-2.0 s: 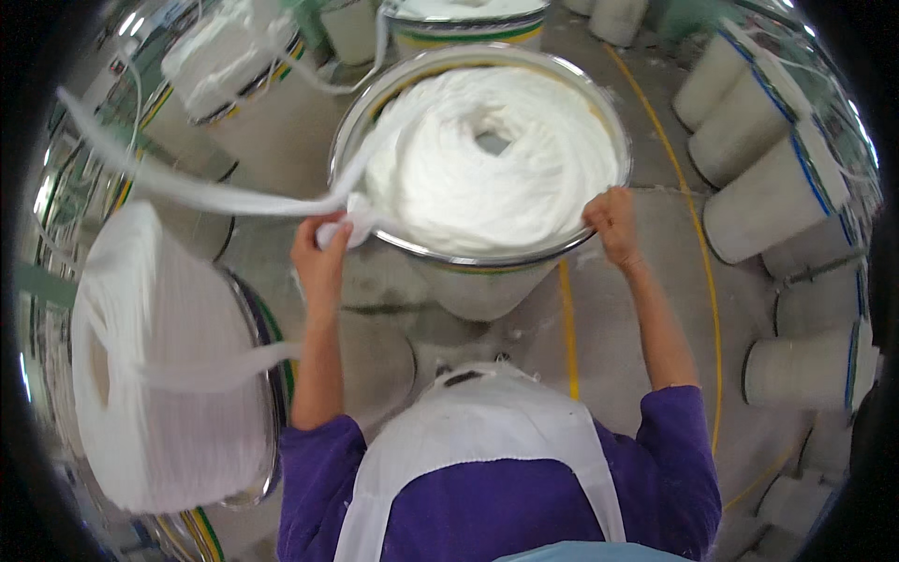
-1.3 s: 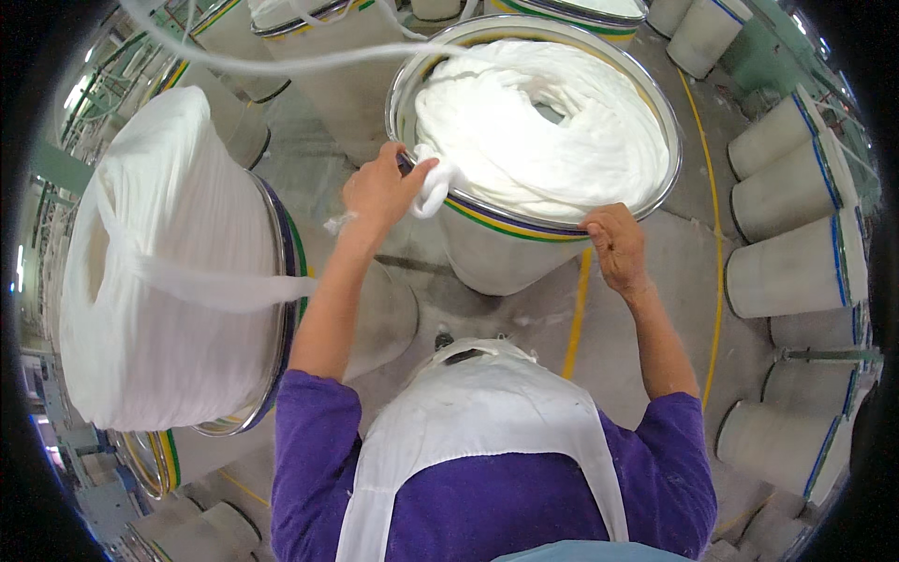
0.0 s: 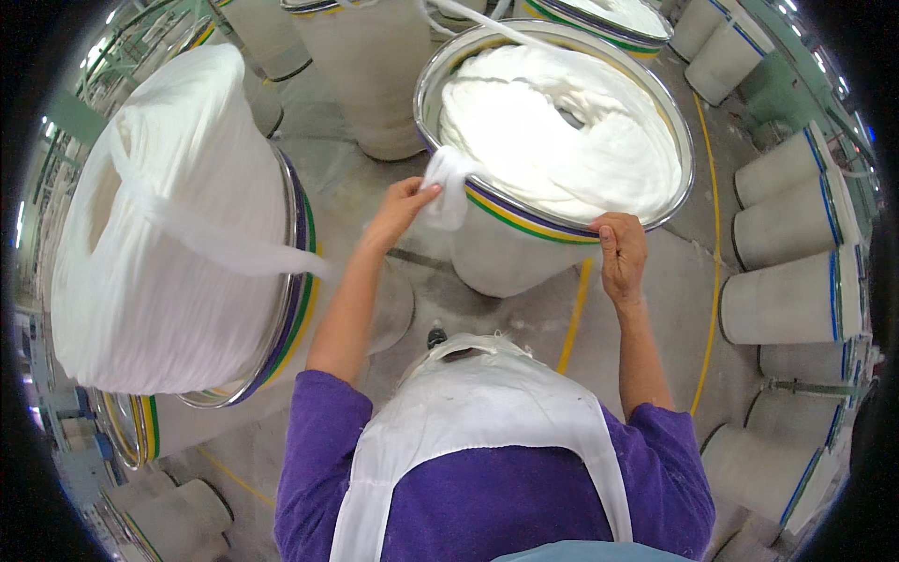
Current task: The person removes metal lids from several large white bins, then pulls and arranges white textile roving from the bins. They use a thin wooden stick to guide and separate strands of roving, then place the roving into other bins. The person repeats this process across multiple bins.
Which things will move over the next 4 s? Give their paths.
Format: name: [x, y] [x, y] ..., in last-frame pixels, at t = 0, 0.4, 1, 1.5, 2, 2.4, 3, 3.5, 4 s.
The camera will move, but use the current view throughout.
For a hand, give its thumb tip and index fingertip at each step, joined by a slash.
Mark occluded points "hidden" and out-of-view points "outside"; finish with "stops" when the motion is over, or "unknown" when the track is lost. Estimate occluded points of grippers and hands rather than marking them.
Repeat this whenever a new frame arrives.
white roving coil with loose tail: [556, 133] [555, 135] [564, 129] [577, 102] [563, 110] [546, 131] [521, 141] [538, 131] [528, 138]
thin wooden stick: hidden hidden [593, 218] [604, 149] [599, 165] [432, 318] [433, 294] [447, 272] [460, 252]
left hand: [434, 183]/[432, 183] [393, 185]/[415, 189] [371, 230]/[384, 235] [271, 245]/[338, 214] [320, 333]/[347, 298] [384, 354]/[380, 357] [371, 292]/[413, 279] [448, 280]/[448, 277] [324, 295]/[320, 281]
right hand: [606, 224]/[597, 228] [599, 220]/[587, 223] [565, 213]/[565, 229] [581, 144]/[564, 132] [585, 167]/[579, 167] [425, 336]/[410, 310] [434, 321]/[445, 306] [486, 298]/[493, 273] [435, 246]/[427, 259]

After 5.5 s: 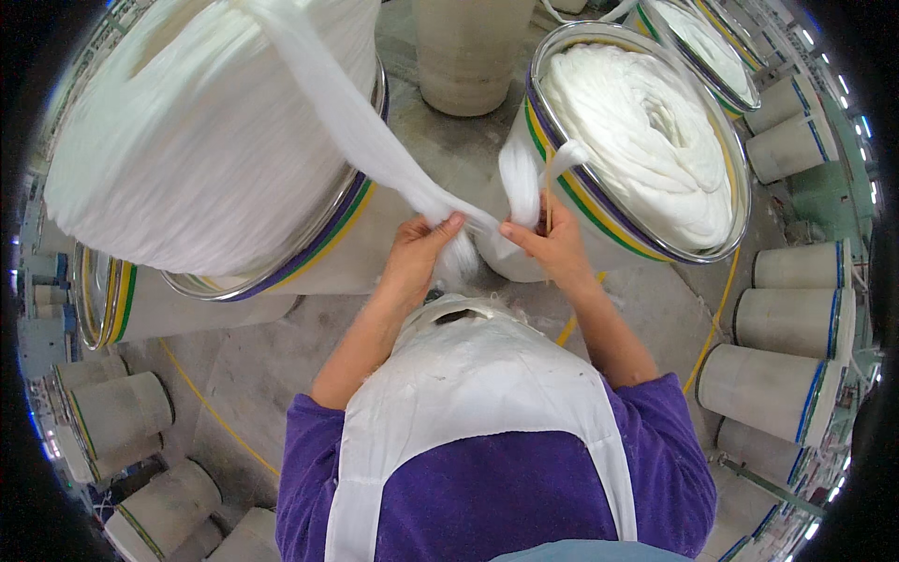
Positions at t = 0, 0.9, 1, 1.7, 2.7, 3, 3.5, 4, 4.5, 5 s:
white roving coil with loose tail: [639, 148] [645, 143] [646, 144] [651, 146] [650, 145] [647, 147] [653, 144] [675, 152] [647, 140] [666, 146]
thick white roving strand: [372, 148] [365, 110] [367, 109] [343, 118] [353, 76] [366, 57] [293, 28] [338, 16] [352, 137] hidden
thin wooden stick: [548, 204] [519, 124] [518, 120] [461, 129] [488, 125] [490, 114] [491, 121] [504, 28] [484, 261] hidden
left hand: [457, 219]/[463, 213] [477, 215]/[486, 193] [480, 217]/[488, 197] [492, 251]/[495, 239] [498, 235]/[520, 226] [497, 225]/[519, 225] [499, 221]/[510, 224] [469, 208]/[491, 234] [423, 238]/[437, 235] [482, 301]/[479, 294]
right hand: [505, 228]/[512, 207] [530, 143]/[504, 182] [511, 140]/[487, 182] [464, 195]/[448, 173] [471, 188]/[472, 177] [470, 176]/[470, 163] [456, 164]/[464, 148] outside [476, 251]/[474, 262] [668, 329]/[652, 328]

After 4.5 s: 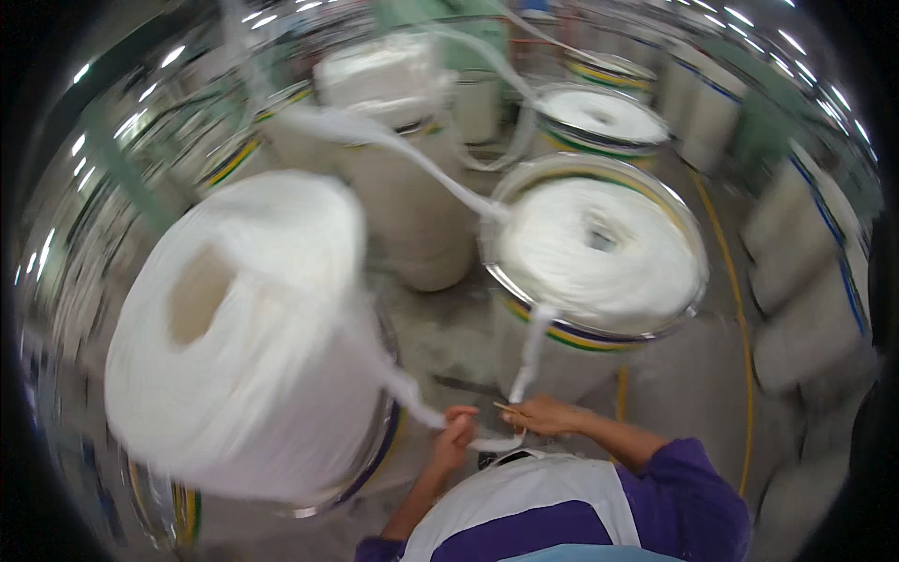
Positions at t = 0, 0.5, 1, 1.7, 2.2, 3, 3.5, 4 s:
white roving coil with loose tail: [597, 253] [618, 239] stops
thin wooden stick: [517, 413] hidden hidden hidden hidden [683, 115] [665, 94] [647, 75]
left hand: [463, 416]/[472, 410] [529, 439]/[524, 434] [611, 370]/[607, 374] [674, 260]/[668, 264] [664, 362]/[661, 366] [638, 175]/[633, 179] [609, 73]/[605, 75] [611, 86]/[607, 91]
right hand: [508, 409]/[509, 416] [688, 377]/[676, 384] [722, 362]/[717, 365] [749, 287]/[748, 289] [678, 156]/[673, 152] [680, 112]/[679, 117] [658, 78]/[655, 80] [640, 72]/[640, 78]

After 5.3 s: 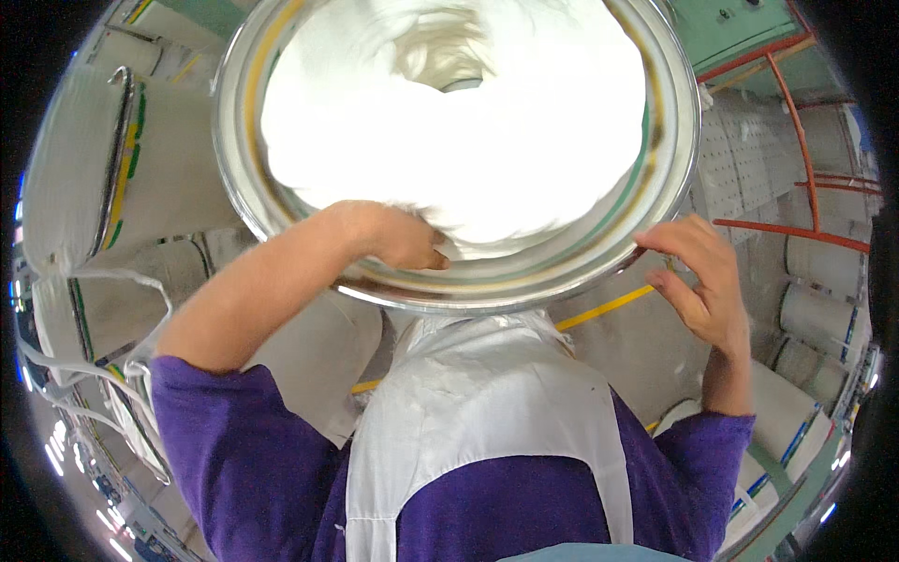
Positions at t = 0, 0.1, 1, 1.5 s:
thin wooden stick: [671, 263] [649, 238] hidden hidden
white roving can with yellow and green bands: [457, 140] [455, 152] [434, 91] [434, 91]
white roving coil: [452, 112] [454, 113] [415, 47] [414, 43]
left hand: [449, 261]/[428, 245] [444, 232]/[424, 225] [300, 183]/[258, 187] [368, 190]/[361, 198]
right hand: [648, 275]/[645, 249] [623, 250]/[619, 230] [471, 156]/[477, 128] [455, 153]/[460, 127]

